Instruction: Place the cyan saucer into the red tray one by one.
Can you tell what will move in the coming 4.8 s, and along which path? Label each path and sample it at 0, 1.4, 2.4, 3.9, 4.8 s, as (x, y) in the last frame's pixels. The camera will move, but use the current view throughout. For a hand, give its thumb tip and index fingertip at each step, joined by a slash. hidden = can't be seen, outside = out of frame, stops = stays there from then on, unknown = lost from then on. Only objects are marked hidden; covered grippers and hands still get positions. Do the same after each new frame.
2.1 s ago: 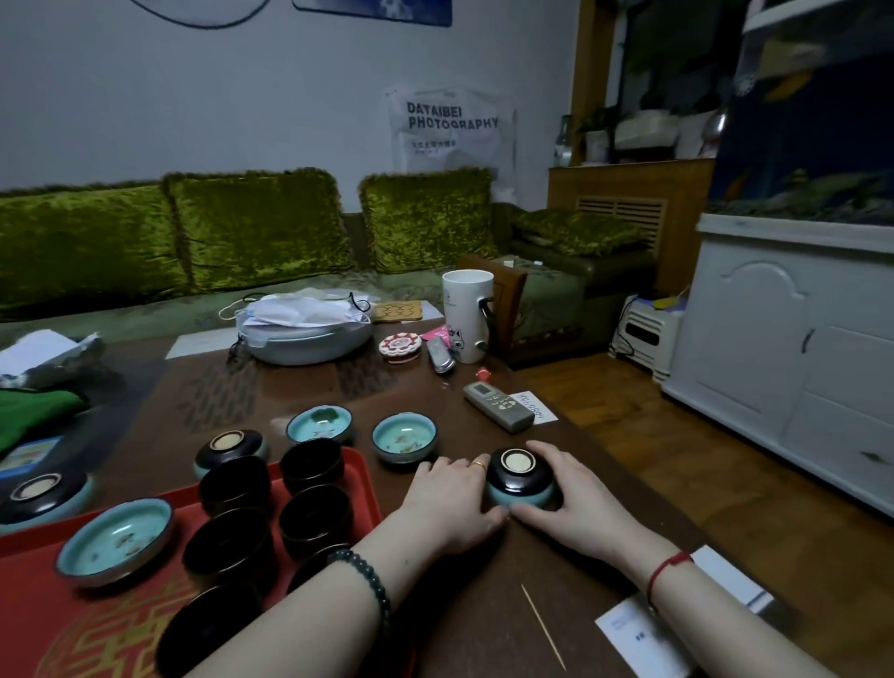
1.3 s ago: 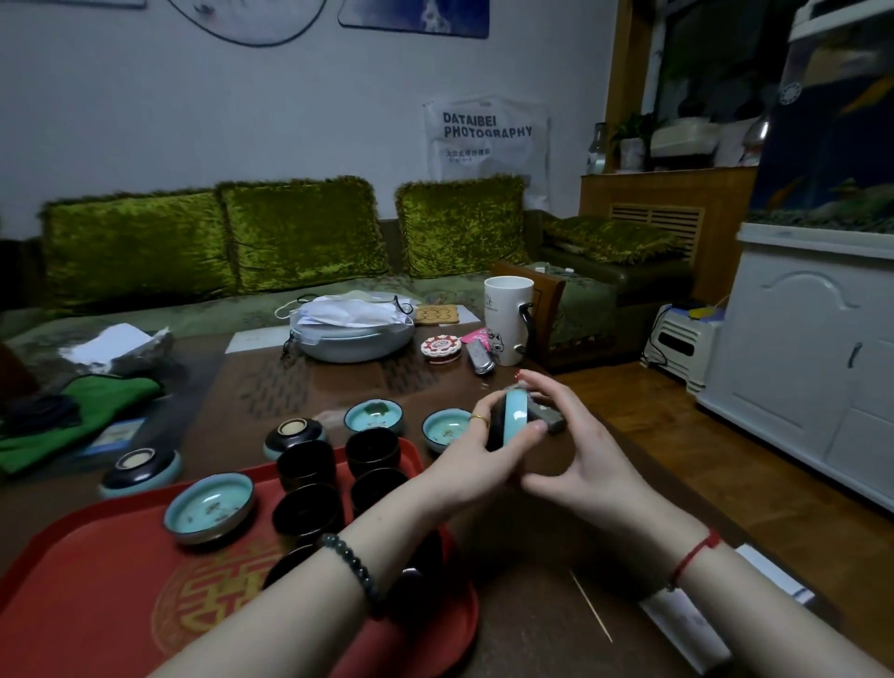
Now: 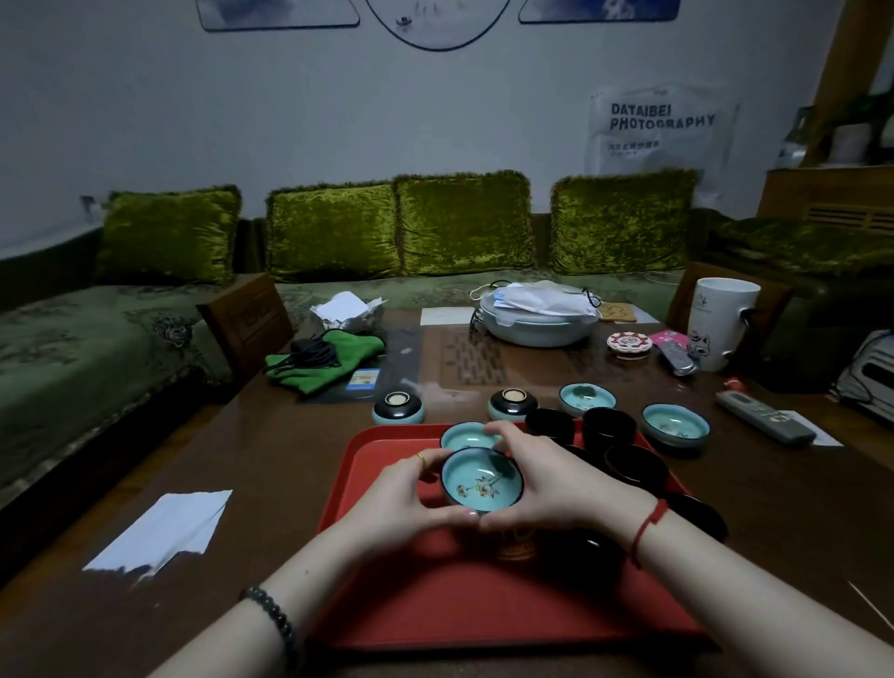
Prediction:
cyan saucer: (482, 479) (477, 499) stops
cyan saucer: (676, 425) (676, 425) (676, 425) (591, 388) (477, 546)
left hand: (478, 516)/(462, 446) (473, 530)/(457, 459) (675, 431)/(652, 378) (612, 433)/(615, 325) (484, 622)/(476, 486)
right hand: (474, 522)/(472, 427) (485, 525)/(480, 454) (690, 437)/(697, 385) (601, 423)/(608, 350) (477, 610)/(491, 503)

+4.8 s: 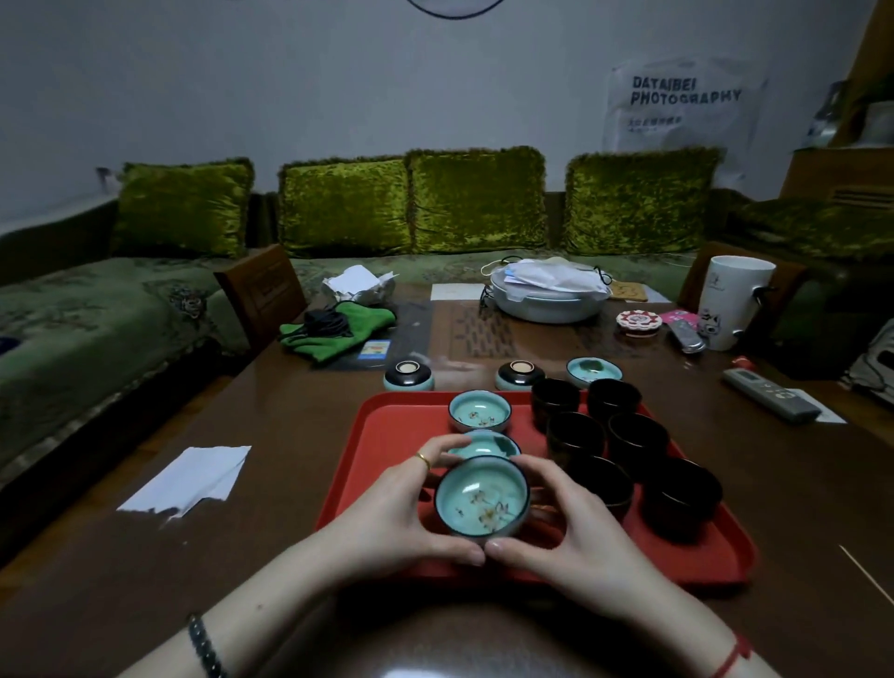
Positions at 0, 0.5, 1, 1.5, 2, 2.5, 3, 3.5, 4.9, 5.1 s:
cyan saucer: (482, 498) (491, 526) (491, 528) (500, 527) stops
cyan saucer: (408, 376) (408, 376) (408, 376) (408, 376) (408, 376) (408, 377) (407, 378) (403, 347) (407, 405) (406, 410)
left hand: (487, 562)/(482, 440) (493, 582)/(480, 477) (485, 568)/(478, 473) (440, 480)/(441, 425) (397, 388)/(390, 360) (401, 376)/(390, 353) (412, 390)/(402, 356) (409, 369)/(396, 321) (396, 422)/(389, 376) (396, 427)/(392, 382)
right hand: (481, 551)/(496, 457) (491, 583)/(508, 476) (495, 576)/(504, 475) (489, 486)/(478, 418) (437, 387)/(434, 344) (423, 387)/(416, 346) (415, 395)/(407, 355) (406, 367)/(401, 320) (402, 432)/(408, 370) (401, 434)/(406, 375)

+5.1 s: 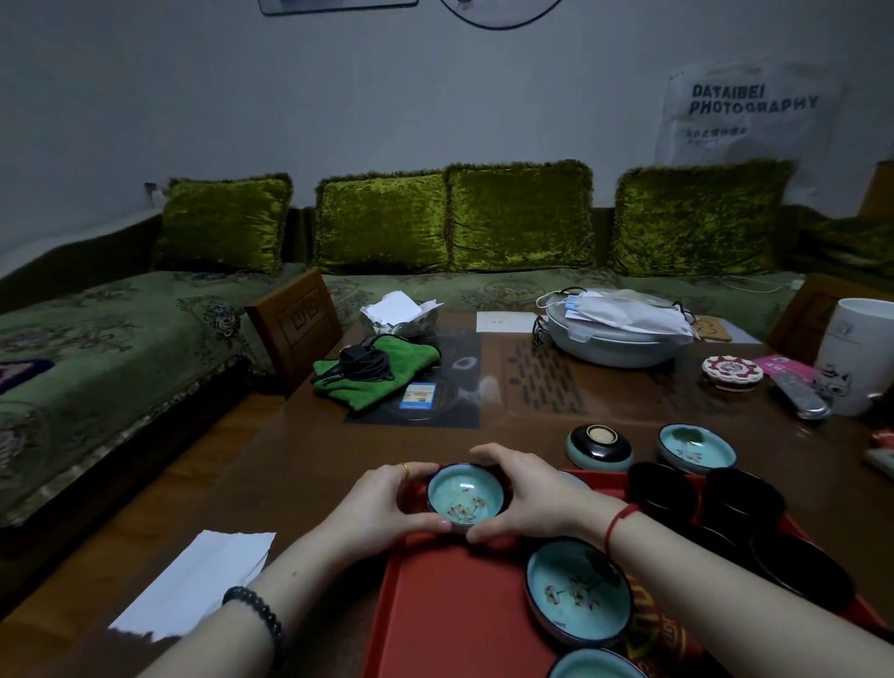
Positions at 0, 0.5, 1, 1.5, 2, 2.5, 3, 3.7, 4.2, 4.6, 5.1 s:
cyan saucer: (696, 449) (696, 449) (696, 449) (696, 449) (696, 449) (694, 431) (637, 396) (491, 483) (463, 560) (462, 575) (455, 584)
left hand: (455, 526)/(447, 457) (455, 523)/(445, 455) (484, 490)/(469, 424) (627, 446)/(604, 390) (663, 458)/(649, 416) (678, 451)/(662, 405) (621, 417)/(605, 361) (471, 526)/(470, 443) (442, 610)/(433, 510) (446, 635)/(438, 532) (448, 630)/(435, 523)
right hand: (462, 536)/(464, 448) (466, 538)/(462, 444) (529, 487)/(520, 406) (675, 432)/(668, 371) (720, 469)/(708, 417) (711, 455)/(703, 403) (659, 423)/(652, 360) (511, 527)/(498, 432) (481, 613)/(469, 492) (479, 630)/(463, 518) (485, 619)/(464, 511)

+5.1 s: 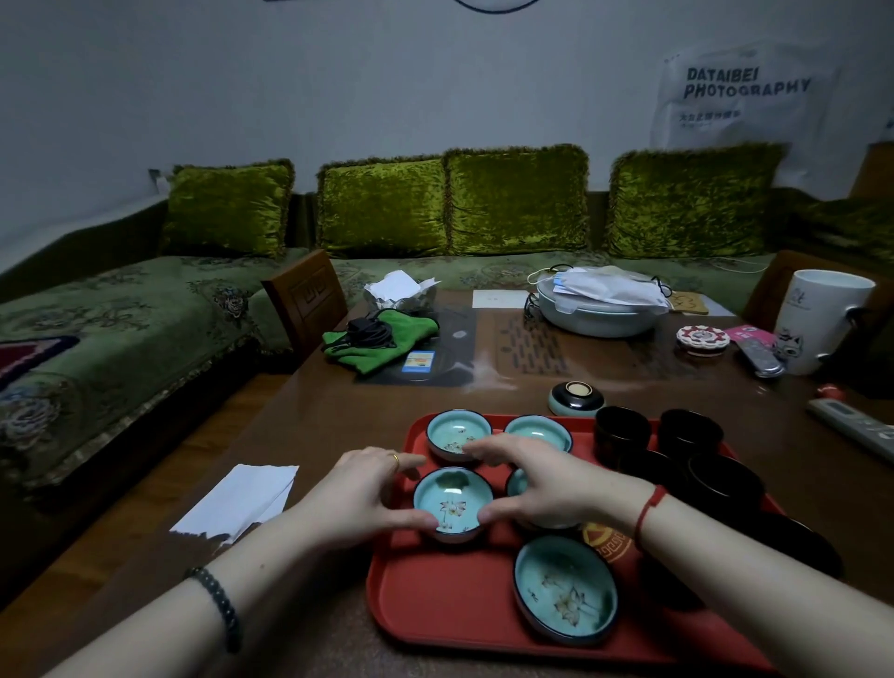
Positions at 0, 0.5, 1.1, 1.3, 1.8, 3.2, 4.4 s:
cyan saucer: (576, 400) (576, 400) (576, 400) (576, 401) (575, 383) (472, 510) (456, 563)
left hand: (442, 522)/(433, 451) (507, 414)/(499, 374) (559, 404)/(553, 373) (571, 417)/(564, 380) (574, 404)/(566, 354) (471, 574)/(464, 476) (450, 639)/(438, 522)
right hand: (471, 514)/(456, 438) (555, 415)/(543, 366) (607, 404)/(596, 368) (596, 418)/(583, 380) (591, 403)/(576, 355) (469, 574)/(474, 449) (448, 639)/(448, 510)

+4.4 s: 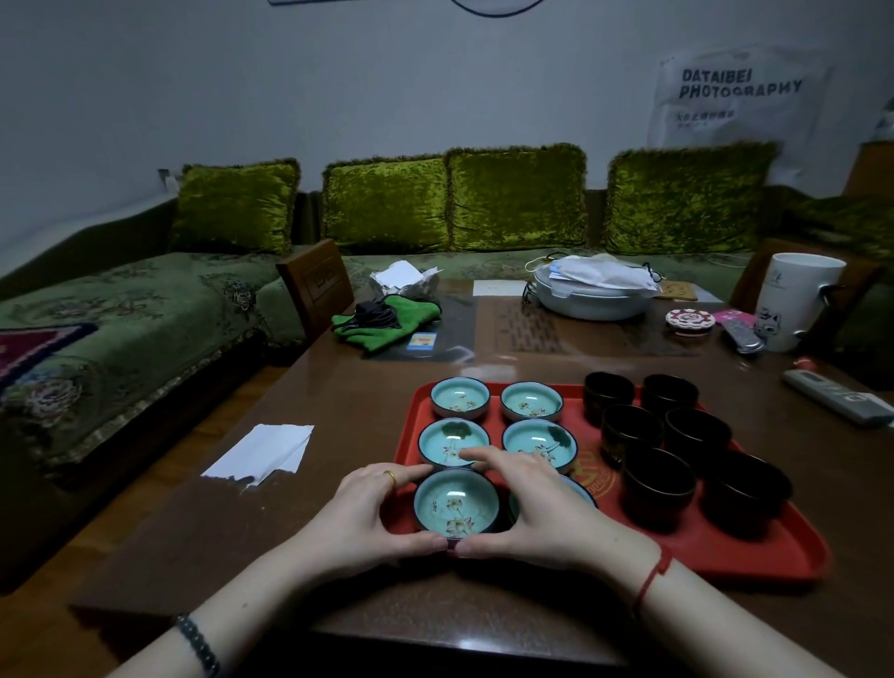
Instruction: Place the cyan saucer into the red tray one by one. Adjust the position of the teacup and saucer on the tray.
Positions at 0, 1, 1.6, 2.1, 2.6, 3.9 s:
left hand: (451, 548)/(441, 461) (619, 386)/(606, 349) (616, 398)/(603, 362) (631, 413)/(616, 363) (627, 445)/(613, 398) (680, 507)/(640, 423)
right hand: (450, 546)/(450, 446) (691, 396)/(687, 352) (669, 401)/(663, 370) (709, 410)/(704, 361) (714, 454)/(699, 403) (752, 523)/(744, 431)

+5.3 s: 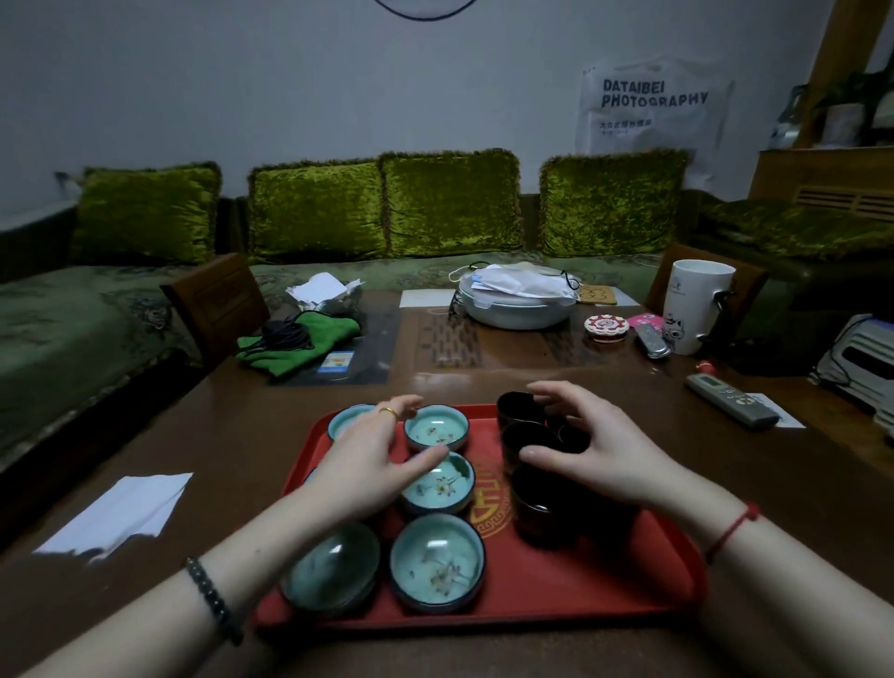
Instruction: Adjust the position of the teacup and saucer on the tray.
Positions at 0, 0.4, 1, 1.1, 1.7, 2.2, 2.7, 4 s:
cyan saucer: (440, 484) (440, 484) (440, 484) (440, 484) (440, 484) (427, 478) (422, 472) (409, 480)
left hand: (450, 445)/(425, 388) (356, 430)/(334, 387) (352, 440)/(340, 399) (353, 440)/(341, 398) (339, 458)/(331, 406) (340, 503)/(334, 438) (345, 495)/(335, 433) (321, 621)/(314, 504)
right hand: (519, 454)/(519, 387) (414, 435)/(427, 374) (406, 441)/(424, 385) (403, 441)/(422, 386) (413, 464)/(426, 392) (402, 505)/(415, 422) (396, 495)/(418, 417) (404, 621)/(425, 506)

